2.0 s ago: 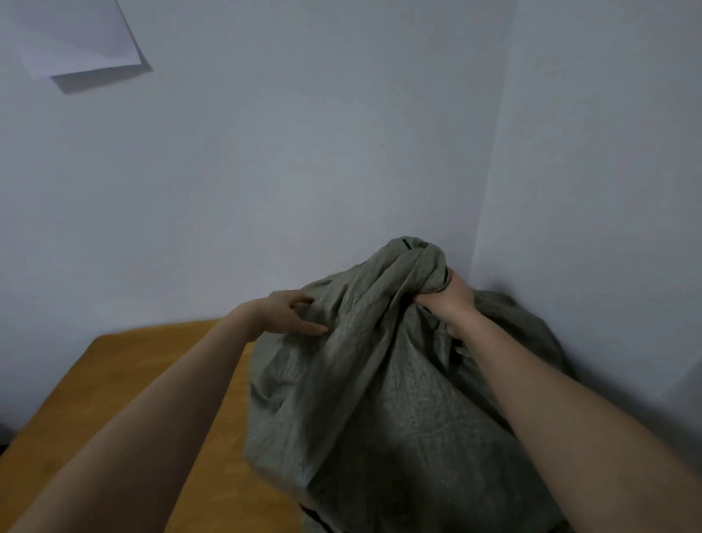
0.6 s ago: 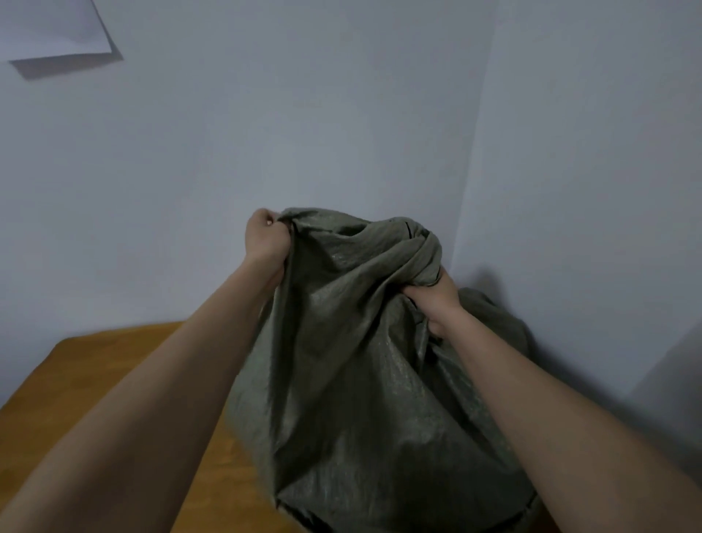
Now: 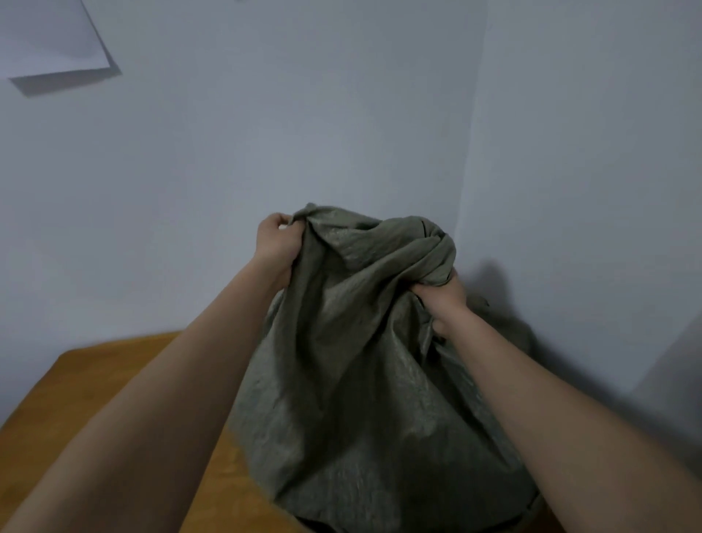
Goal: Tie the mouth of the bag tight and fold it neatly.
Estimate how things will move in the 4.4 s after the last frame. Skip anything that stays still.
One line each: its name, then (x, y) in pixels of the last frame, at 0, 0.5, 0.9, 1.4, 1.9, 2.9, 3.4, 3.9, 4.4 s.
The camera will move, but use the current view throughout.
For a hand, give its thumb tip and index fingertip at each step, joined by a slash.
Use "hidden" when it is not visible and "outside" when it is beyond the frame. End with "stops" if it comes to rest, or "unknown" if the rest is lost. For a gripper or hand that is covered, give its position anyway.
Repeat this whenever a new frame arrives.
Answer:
green woven sack: (378, 379) (387, 376) (385, 367) (376, 375) (372, 382) (359, 382) (358, 383) (353, 370) (347, 379)
left hand: (305, 221)/(302, 227) (361, 246)/(327, 228) (402, 263)/(377, 245) (351, 260)/(327, 241) (314, 271)/(286, 265) (299, 272)/(267, 266) (299, 268)/(268, 261) (299, 263)/(266, 250) (319, 275)/(294, 250)
right hand: (398, 276)/(419, 260) (394, 249)/(413, 233) (385, 249)/(378, 250) (362, 271)/(358, 272) (405, 357)/(423, 307) (409, 293)/(400, 293) (415, 277)/(398, 274) (393, 244)/(378, 231) (380, 285)/(374, 276)

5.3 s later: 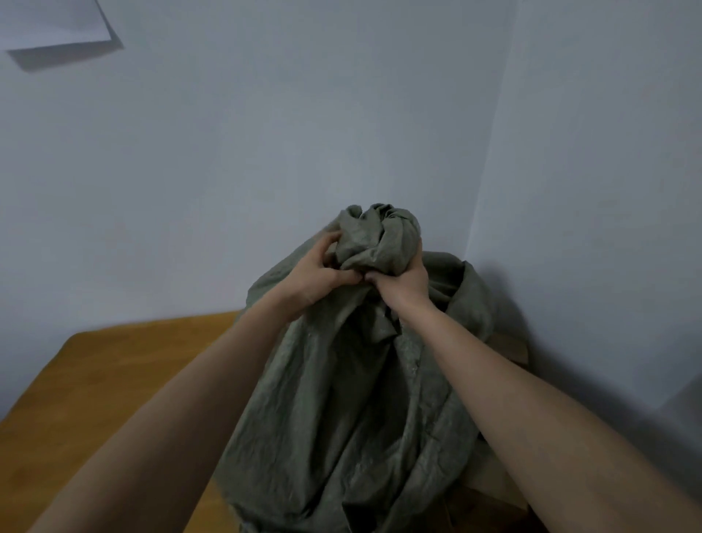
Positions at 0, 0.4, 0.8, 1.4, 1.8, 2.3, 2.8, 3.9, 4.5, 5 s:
green woven sack: (356, 374) (352, 371) (351, 370) (355, 352) (360, 323) (368, 295) (370, 275) (376, 238) (385, 221) (361, 220)
left hand: (364, 279)/(350, 240) (296, 332)/(263, 303) (262, 320)/(262, 323) (267, 277)/(268, 278) (265, 261)/(266, 261) (273, 240)/(276, 239) (266, 227)/(271, 225) (329, 222)/(305, 174) (378, 212)/(303, 128) (388, 221)/(321, 144)
right hand: (365, 270)/(398, 238) (406, 260)/(453, 245) (401, 258)/(451, 247) (415, 242)/(467, 236) (421, 211)/(473, 199) (432, 195)/(484, 181) (431, 176)/(488, 157) (432, 123)/(480, 117) (458, 78)/(492, 96) (437, 81)/(430, 115)

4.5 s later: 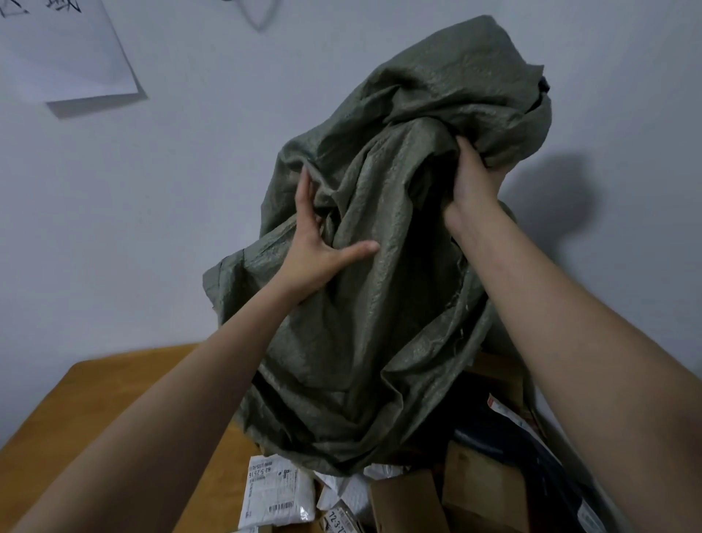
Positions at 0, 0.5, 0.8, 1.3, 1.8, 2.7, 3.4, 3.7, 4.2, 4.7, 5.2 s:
green woven sack: (382, 247) (361, 246) (348, 252) (341, 260) (333, 266) (314, 289) (337, 221) (359, 224) (381, 223) (375, 223) (316, 185)
left hand: (376, 239)/(308, 167) (385, 247)/(324, 180) (379, 241)/(314, 186) (369, 239)/(356, 212) (340, 216)/(333, 208) (334, 207)/(337, 188) (321, 226)/(326, 199) (329, 240)/(336, 211) (345, 242)/(364, 242) (374, 210)/(363, 218) (308, 202)/(302, 203)
right hand: (441, 125)/(473, 138) (423, 129)/(420, 154) (404, 157)/(384, 177) (397, 193)/(387, 224) (411, 198)/(411, 229) (362, 228)/(380, 205) (423, 175)/(426, 178) (417, 179)/(409, 182) (429, 181)/(411, 189) (382, 188)/(379, 203) (376, 204)/(411, 205)

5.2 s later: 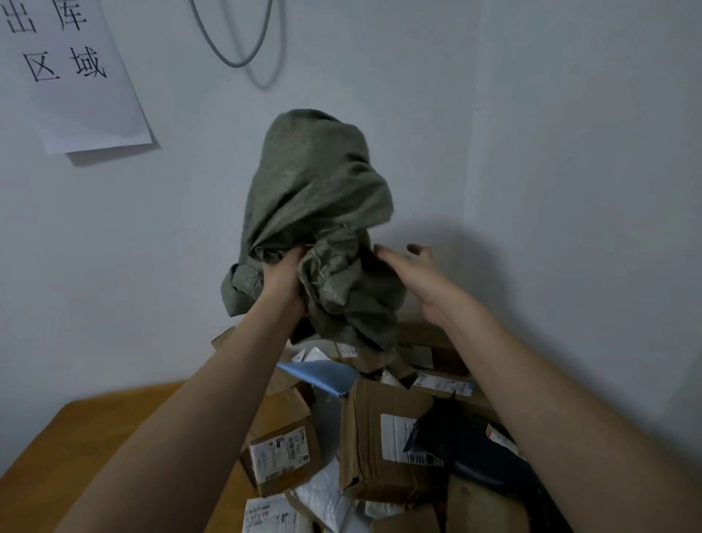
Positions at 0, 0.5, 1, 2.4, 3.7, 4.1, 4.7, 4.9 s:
green woven sack: (316, 225) (316, 201) (352, 221) (350, 247) (358, 285) (363, 282) (349, 293) (359, 280)
left hand: (309, 241)/(303, 241) (297, 212)/(317, 223) (307, 250)/(325, 252) (319, 292)/(322, 232) (315, 272)/(330, 279) (328, 275)/(334, 273) (314, 283)/(310, 294) (324, 277)/(325, 276)
right hand: (371, 242)/(403, 242) (394, 242)/(353, 276) (398, 244)/(402, 241) (389, 254)/(389, 245) (396, 289)/(377, 276) (383, 282)/(391, 226) (381, 291)/(384, 253) (394, 266)/(401, 256)

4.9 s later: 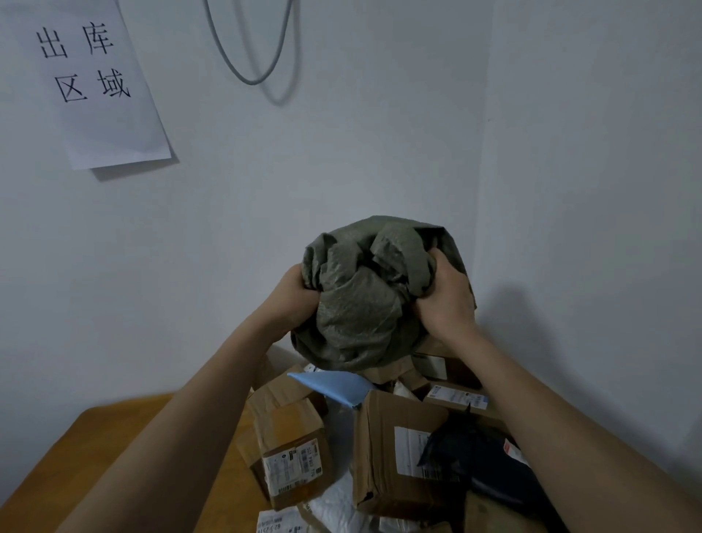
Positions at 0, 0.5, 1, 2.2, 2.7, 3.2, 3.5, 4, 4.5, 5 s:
green woven sack: (373, 291) (397, 272) (360, 275) (344, 273) (356, 271) (357, 240) (341, 244) (340, 263) (311, 290) (309, 312)
left hand: (338, 288)/(340, 288) (390, 307)/(334, 226) (317, 287)/(297, 258) (333, 278)/(283, 246) (326, 276)/(286, 248) (330, 276)/(331, 262) (306, 268)/(322, 270) (309, 295)/(324, 291) (275, 332)/(274, 323) (276, 343)/(285, 343)
right hand: (408, 277)/(415, 268) (422, 269)/(425, 258) (412, 270)/(413, 252) (392, 251)/(394, 237) (440, 257)/(433, 270) (442, 256)/(420, 248) (432, 249)/(413, 244) (419, 275)/(401, 272) (364, 316)/(358, 312) (373, 378)/(351, 346)

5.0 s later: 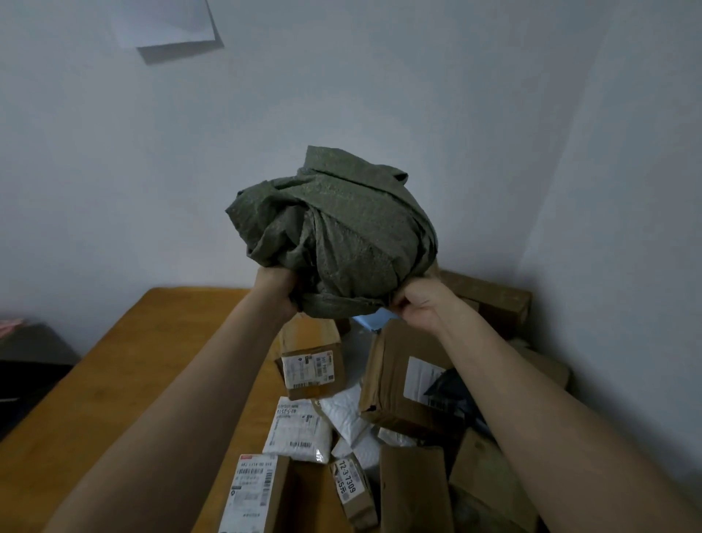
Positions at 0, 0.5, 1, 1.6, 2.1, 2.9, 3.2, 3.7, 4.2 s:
green woven sack: (338, 231) (329, 244) (264, 248) (228, 271) (168, 288) (109, 296) (100, 282) (138, 284) (151, 278)
left hand: (300, 256)/(310, 259) (295, 265)/(306, 270) (240, 269)/(251, 274) (208, 313)/(215, 298) (158, 316)/(167, 306) (113, 309)/(98, 310) (111, 304)/(110, 298) (139, 313)/(150, 308) (149, 309)/(161, 304)
right hand: (393, 308)/(376, 273) (380, 319)/(377, 294) (312, 318)/(313, 291) (311, 308)/(315, 293) (239, 302)/(236, 289) (180, 317)/(183, 314) (186, 323)/(193, 323) (195, 344)/(202, 350) (201, 333)/(209, 344)

